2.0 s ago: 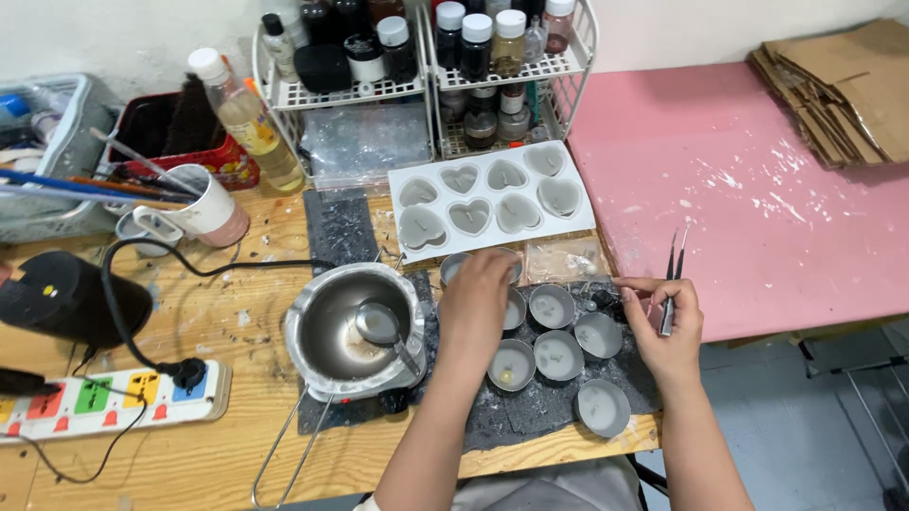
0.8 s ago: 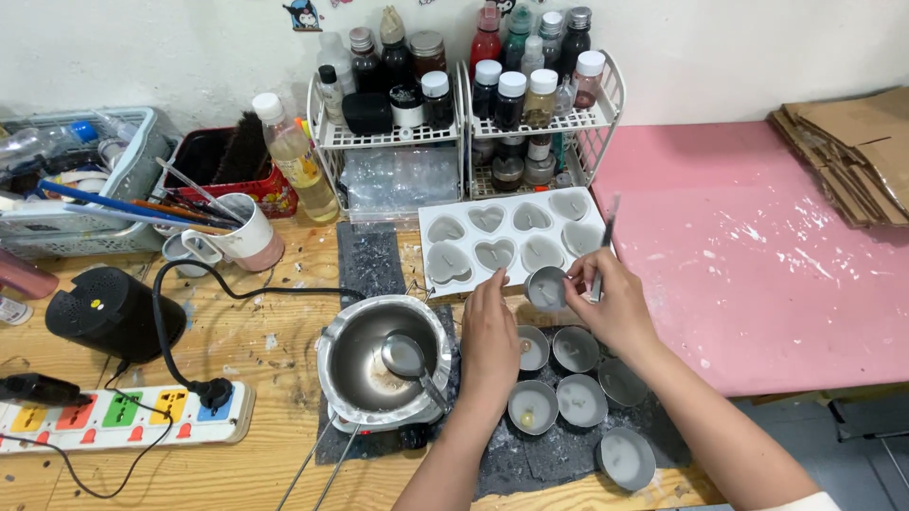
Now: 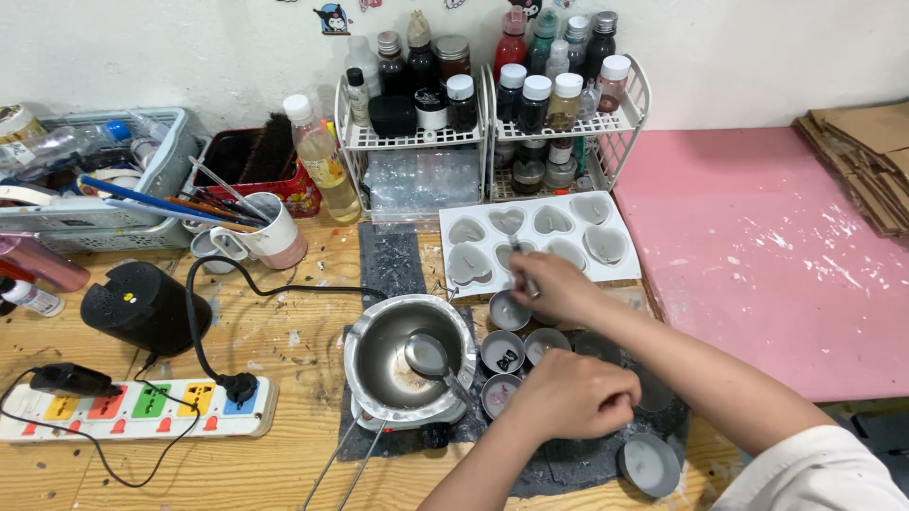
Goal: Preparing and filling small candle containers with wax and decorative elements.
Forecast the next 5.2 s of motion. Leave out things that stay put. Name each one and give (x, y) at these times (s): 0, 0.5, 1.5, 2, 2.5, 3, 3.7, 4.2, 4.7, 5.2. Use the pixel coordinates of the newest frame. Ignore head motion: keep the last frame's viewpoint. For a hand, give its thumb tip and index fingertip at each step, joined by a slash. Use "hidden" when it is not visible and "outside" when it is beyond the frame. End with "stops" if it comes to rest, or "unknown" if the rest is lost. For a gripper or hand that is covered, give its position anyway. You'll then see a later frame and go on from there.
metal tweezers: (523, 267) (523, 264) (640, 250) (669, 285) (659, 288) (642, 295) (663, 301) (673, 305) (701, 360) (630, 366)
round metal candle tin: (501, 352) (501, 352) (567, 282) (591, 319) (587, 319) (585, 322) (601, 323) (605, 320) (582, 313) (586, 318)
small black decorative piece: (506, 359) (506, 359) (568, 291) (583, 321) hidden hidden (594, 331) (603, 326) (578, 320) (585, 325)
left hand: (624, 403)/(623, 403) (643, 440)/(639, 437) (579, 341)/(555, 308) (581, 335)/(591, 286) (580, 319)/(586, 289) (569, 327)/(584, 289) (567, 302)/(598, 280) (563, 302)/(594, 296) (547, 294)/(582, 286) (553, 297)/(587, 289)
right hand: (516, 299)/(523, 280) (508, 300)/(519, 281) (584, 273)/(621, 269) (612, 310)/(651, 305) (595, 336)/(637, 311) (592, 333)/(621, 320) (586, 357)/(640, 322) (587, 346)/(645, 324) (714, 371)/(677, 335) (609, 382)/(621, 351)

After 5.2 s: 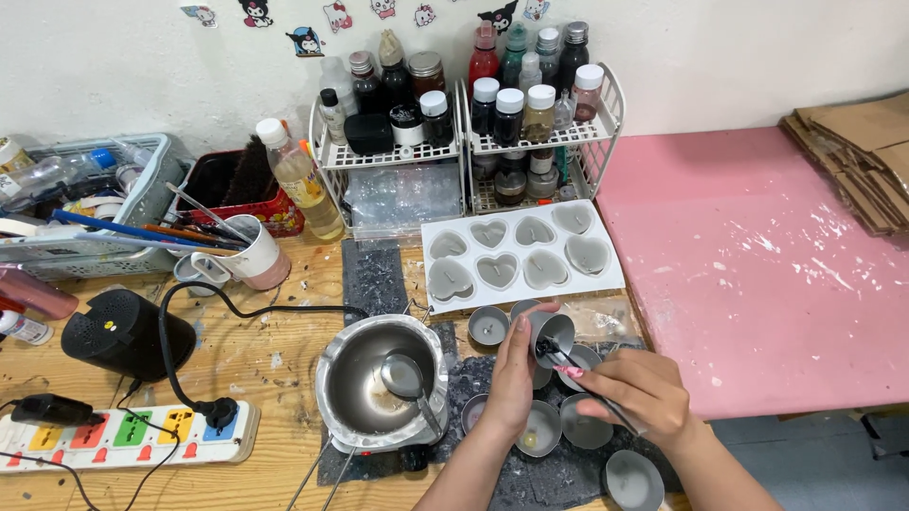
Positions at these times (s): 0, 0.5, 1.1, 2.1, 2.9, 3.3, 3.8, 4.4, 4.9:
metal tweezers: (592, 387) (661, 331) (646, 324) (609, 331) (626, 315) (636, 321) (614, 323) (706, 302) (692, 294)
round metal candle tin: (551, 338) (534, 327) (524, 331) (476, 365) stops
round metal candle tin: (529, 370) (529, 370) (529, 370) (526, 370) (572, 329) (577, 327) (566, 333) (655, 283) (644, 287)
small black decorative piece: (547, 346) (588, 330) hidden hidden hidden hidden hidden hidden hidden
left hand: (517, 318)/(554, 307) (509, 318)/(528, 302) (527, 354)/(498, 314) (538, 387)/(515, 355) (571, 332)/(559, 315) (568, 335)/(564, 320) (561, 332)/(556, 321) (600, 361)/(601, 345) (643, 377)/(647, 356)
right hand: (572, 405)/(582, 372) (683, 319)/(660, 333) (636, 317)/(656, 331) (610, 319)/(608, 320) (641, 314)/(611, 297) (644, 319)/(623, 289) (579, 345)/(579, 317) (681, 283)/(669, 278) (677, 283)/(665, 276)

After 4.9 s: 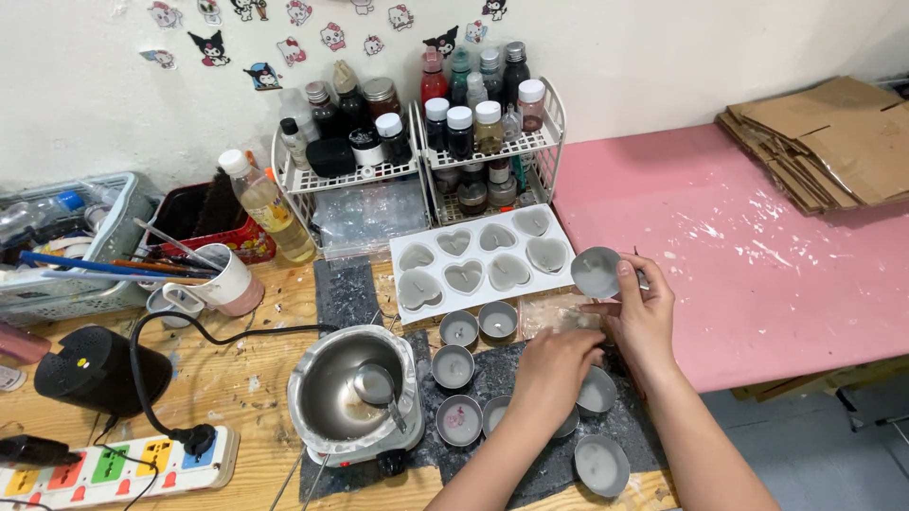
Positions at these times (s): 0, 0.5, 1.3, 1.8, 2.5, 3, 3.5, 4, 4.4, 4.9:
metal tweezers: (638, 274) (568, 293) (574, 303) (570, 312) (592, 283) (572, 313) (628, 296) (591, 288) (564, 301) (565, 313)
round metal candle tin: (596, 273) (498, 349) hidden hidden hidden hidden hidden (489, 358) stops
round metal candle tin: (500, 417) (500, 417) (512, 391) (540, 344) (527, 345) (519, 346) (520, 386) (504, 407) (512, 406) (512, 406)
round metal candle tin: (459, 420) (459, 420) (459, 420) (459, 420) hidden hidden hidden hidden (456, 419) (517, 348)
left hand: (598, 355)/(600, 336) (516, 375)/(476, 319) (516, 429)/(509, 360) (544, 375)/(547, 321) (519, 354)/(524, 312) (518, 361)/(522, 313) (514, 426)/(514, 357) (506, 445)/(495, 371) (467, 453)/(464, 445) (499, 402)/(516, 375)
right hand: (623, 265)/(614, 260) (541, 323)/(531, 310) (546, 328)/(554, 325) (536, 351)/(566, 331) (535, 345)/(572, 312) (535, 359)/(562, 342) (608, 346)/(628, 325) (559, 334)/(586, 322) (537, 348)/(569, 338) (550, 337)/(566, 340)

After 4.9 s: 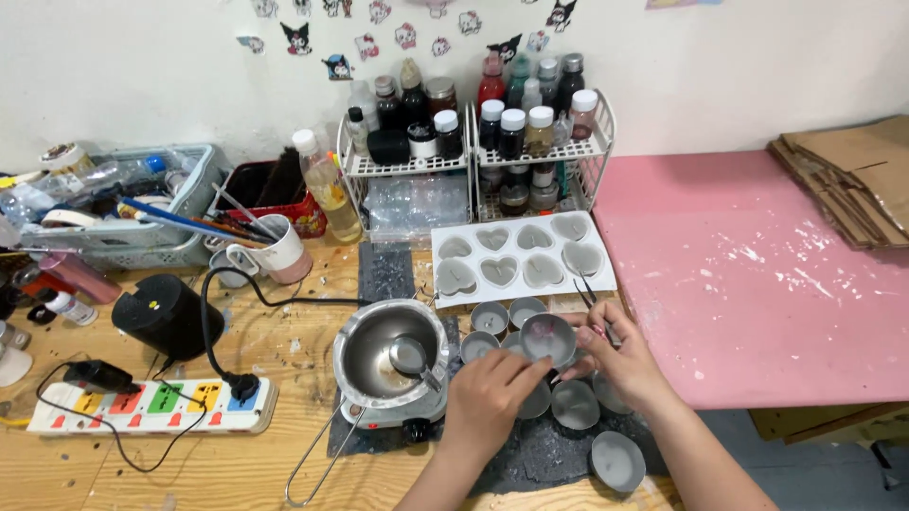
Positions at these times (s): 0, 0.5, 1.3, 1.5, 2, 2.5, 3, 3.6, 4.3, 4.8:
metal tweezers: (596, 312) (624, 303) (606, 311) (603, 320) (666, 307) (651, 294) (619, 310) (641, 306) (649, 301) (640, 287)
round metal candle tin: (547, 339) (558, 325) (568, 309) (570, 311) (539, 307) (553, 327) (561, 330) (562, 340) (497, 415) (483, 421)
left hand: (526, 383)/(545, 360) (561, 308)/(553, 304) (578, 334)/(555, 279) (577, 337)/(559, 281) (524, 316)/(530, 285) (529, 314)/(552, 301) (554, 325)/(569, 311) (544, 321)/(558, 314) (520, 439)/(490, 374) (504, 447)/(481, 418)
right hand: (580, 333)/(595, 339) (577, 337)/(609, 329) (583, 319)/(604, 317) (582, 328)/(598, 320) (638, 338)/(659, 332) (589, 329)/(636, 334) (579, 342)/(611, 348) (589, 349)/(634, 358) (628, 348)/(637, 325) (599, 332)/(625, 327)

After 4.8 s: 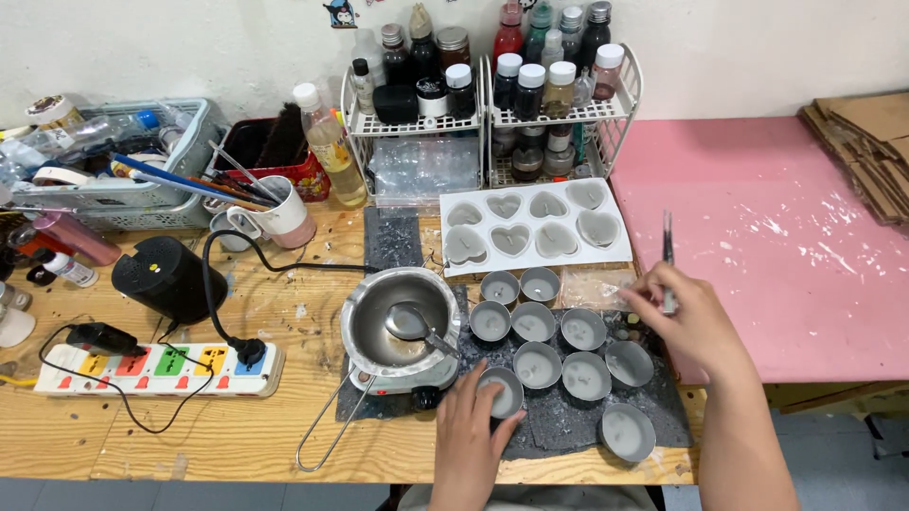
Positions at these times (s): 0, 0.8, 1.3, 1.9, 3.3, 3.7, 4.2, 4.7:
metal tweezers: (668, 260) (691, 410) (697, 410) (695, 392) (693, 360) (516, 288) (498, 284) (501, 302)
metal spoon: (422, 331) (422, 331) (422, 331) (422, 331) (422, 331) (424, 324) (424, 311) (425, 308)
round metal candle tin: (497, 392) (489, 359) stops
round metal candle tin: (585, 376) (585, 376) (585, 376) (579, 403) (568, 386) stops
round metal candle tin: (626, 431) (633, 412) (632, 406) hidden (608, 408) stops
left hand: (519, 418)/(496, 389) (520, 404)/(532, 388) (560, 405)/(575, 397) (558, 426)/(556, 416) (357, 420)/(404, 413) (418, 421)/(436, 434) (432, 421)/(445, 437) (438, 423)/(450, 441)
right hand: (622, 305)/(649, 300) (648, 456)/(656, 444) (647, 443)/(692, 455) (626, 411)/(672, 437) (659, 380)/(665, 399) (473, 325)/(474, 299) (464, 321)/(457, 307) (470, 337)/(461, 323)

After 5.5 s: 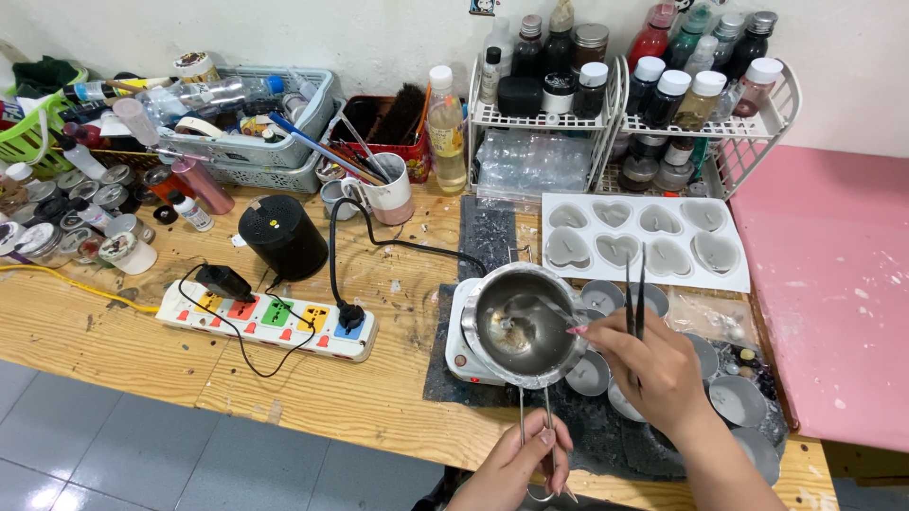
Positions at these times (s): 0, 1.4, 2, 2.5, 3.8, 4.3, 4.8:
metal tweezers: (635, 309) (616, 258) (596, 271) (703, 268) (607, 310) (608, 311) (583, 303)
metal spoon: (547, 312) (537, 293) (548, 297) (509, 255) (506, 233) (491, 231) (525, 269)
left hand: (552, 428)/(562, 448) (557, 431)/(576, 413) (542, 320)/(545, 293) (522, 234)/(508, 224) (506, 203)/(496, 196) (495, 205)/(481, 197) (541, 247)/(526, 237)
right hand: (596, 343)/(591, 329) (586, 306)/(575, 293) (562, 321)/(556, 301) (705, 262)/(655, 249) (591, 324)/(595, 295) (585, 320)/(590, 290) (571, 313)/(573, 295)

